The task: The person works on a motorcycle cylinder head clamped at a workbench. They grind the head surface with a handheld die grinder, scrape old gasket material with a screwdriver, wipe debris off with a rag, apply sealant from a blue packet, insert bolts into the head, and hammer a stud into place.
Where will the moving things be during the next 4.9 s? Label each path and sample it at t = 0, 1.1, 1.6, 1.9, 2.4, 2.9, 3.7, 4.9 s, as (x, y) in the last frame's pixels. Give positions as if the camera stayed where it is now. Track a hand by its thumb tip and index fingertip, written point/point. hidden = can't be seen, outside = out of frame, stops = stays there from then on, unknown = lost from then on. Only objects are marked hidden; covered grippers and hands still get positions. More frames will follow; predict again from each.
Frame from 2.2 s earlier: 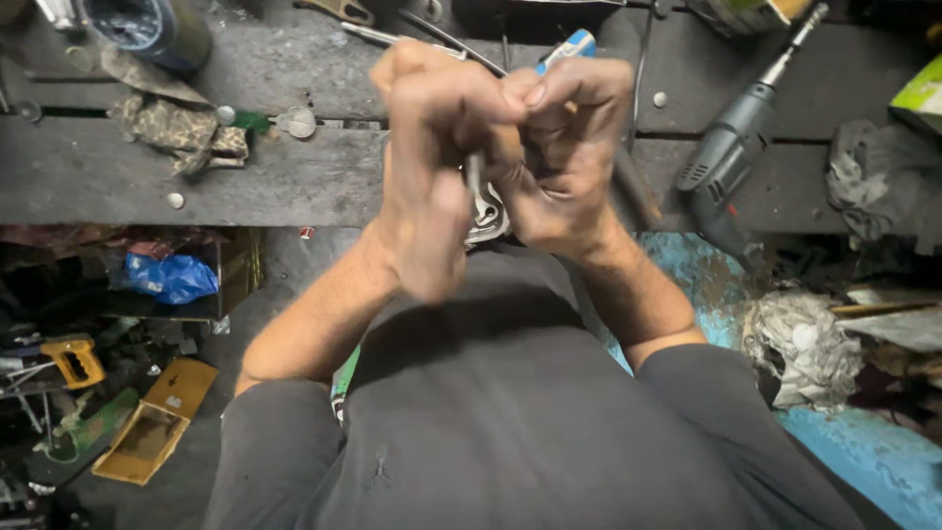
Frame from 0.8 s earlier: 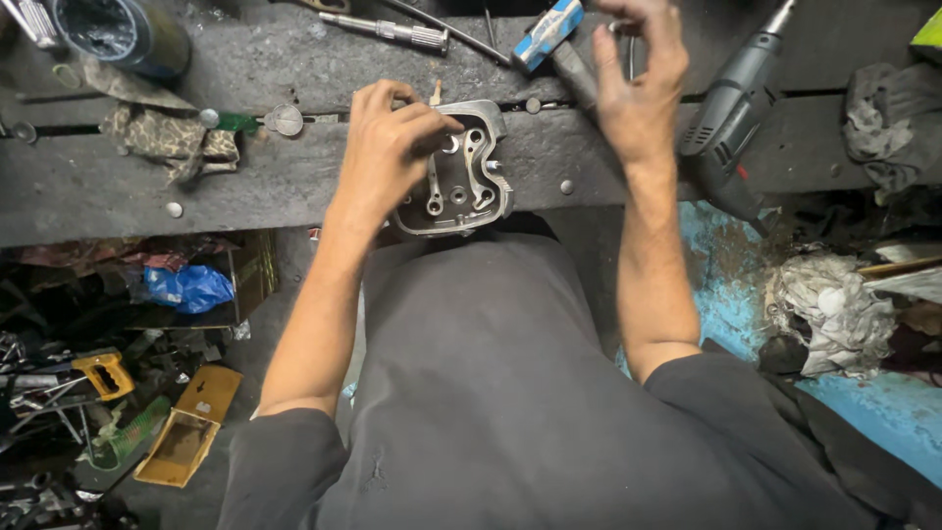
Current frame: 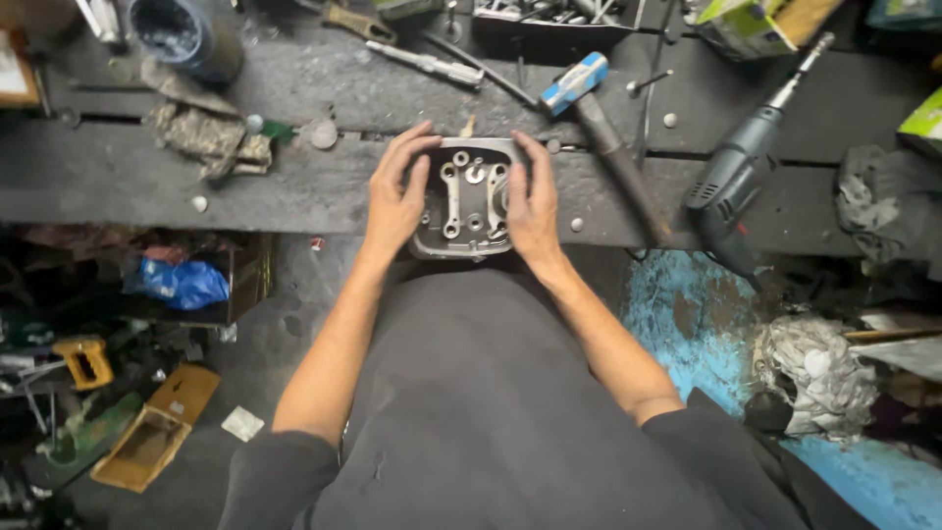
blue-headed hammer: (608, 147) (608, 147) (608, 147) (608, 147) (608, 147) (608, 147) (626, 118) (634, 17)
steel driver punch: hidden hidden hidden hidden (456, 65) (494, 67) (494, 94) (491, 84)
left hand: (425, 160)/(435, 142) (117, 25)/(82, 5) (125, 37)/(108, 23) (97, 22)/(99, 25) (434, 48)/(459, 32) (486, 55)/(513, 38) (488, 134)/(496, 106) (484, 127)/(495, 103)
right hand: (513, 168)/(520, 134) (543, 155)/(559, 131) (593, 160)/(598, 152) (591, 163)/(592, 159) (582, 152)/(579, 147) (583, 163)/(582, 159) (612, 94)/(600, 96) (549, 15)/(544, 18)

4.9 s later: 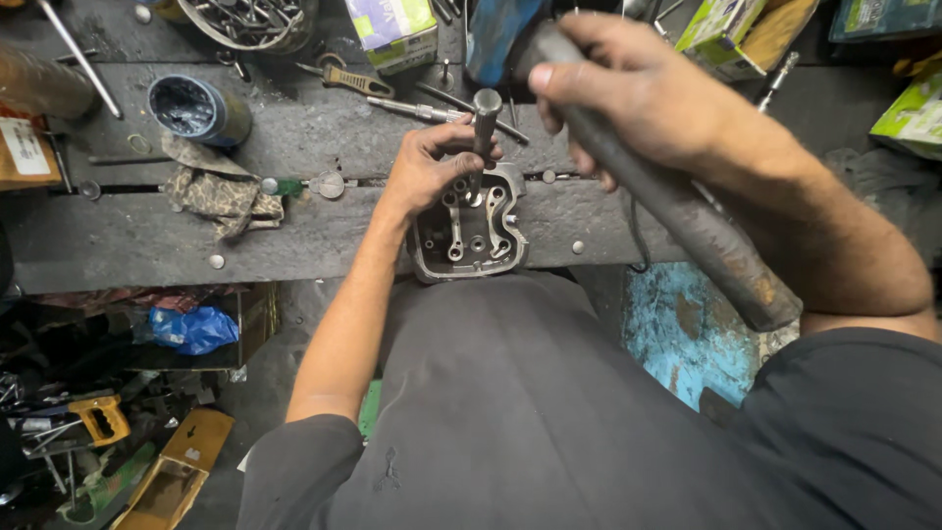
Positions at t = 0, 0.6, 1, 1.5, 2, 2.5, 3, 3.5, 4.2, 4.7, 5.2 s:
blue-headed hammer: (626, 155) (612, 175) (650, 140) (633, 167) (612, 176) (692, 112) (608, 173) hidden hidden (612, 200) (735, 84)
left hand: (481, 164)/(489, 142) (521, 131)/(515, 138) (522, 131)/(502, 155) (515, 137)/(489, 156) (514, 137)/(488, 153) (519, 135)/(497, 156) (518, 143)/(494, 158) (514, 142)/(488, 159) (517, 144)/(488, 159) (516, 151)/(496, 163) (514, 149)/(496, 163)
right hand: (539, 81)/(533, 79) (532, 113)/(527, 110) (608, 16)/(588, 60) (560, 85)/(547, 90) (539, 115)/(536, 115) (698, 30)/(652, 6) (541, 107)/(536, 107) unknown

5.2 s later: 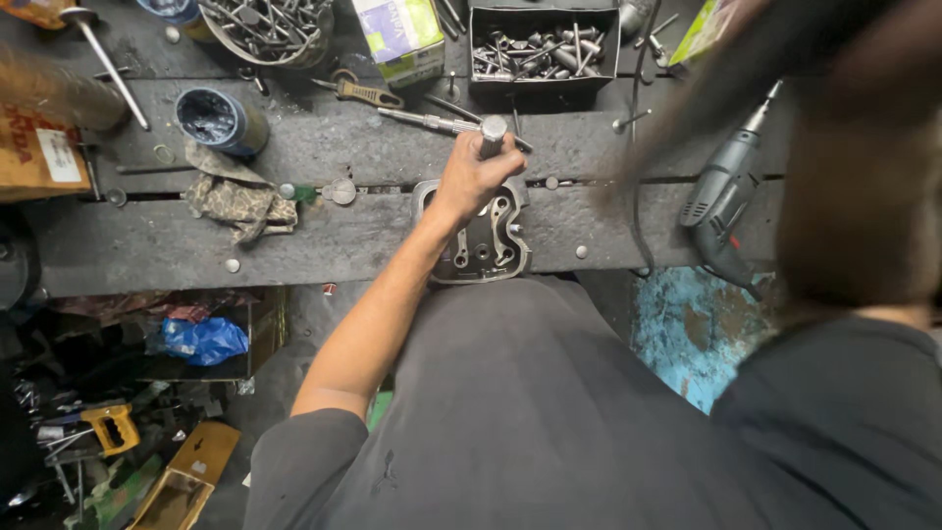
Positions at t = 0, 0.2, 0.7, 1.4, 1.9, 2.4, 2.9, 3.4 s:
blue-headed hammer: (721, 81) (604, 198) (637, 184) (743, 136) (619, 203) (624, 202) (629, 200) (711, 107)
right hand: outside (545, 139)/(549, 155) (838, 24)/(790, 0) (843, 73)/(744, 46) (552, 132)/(548, 151) unknown

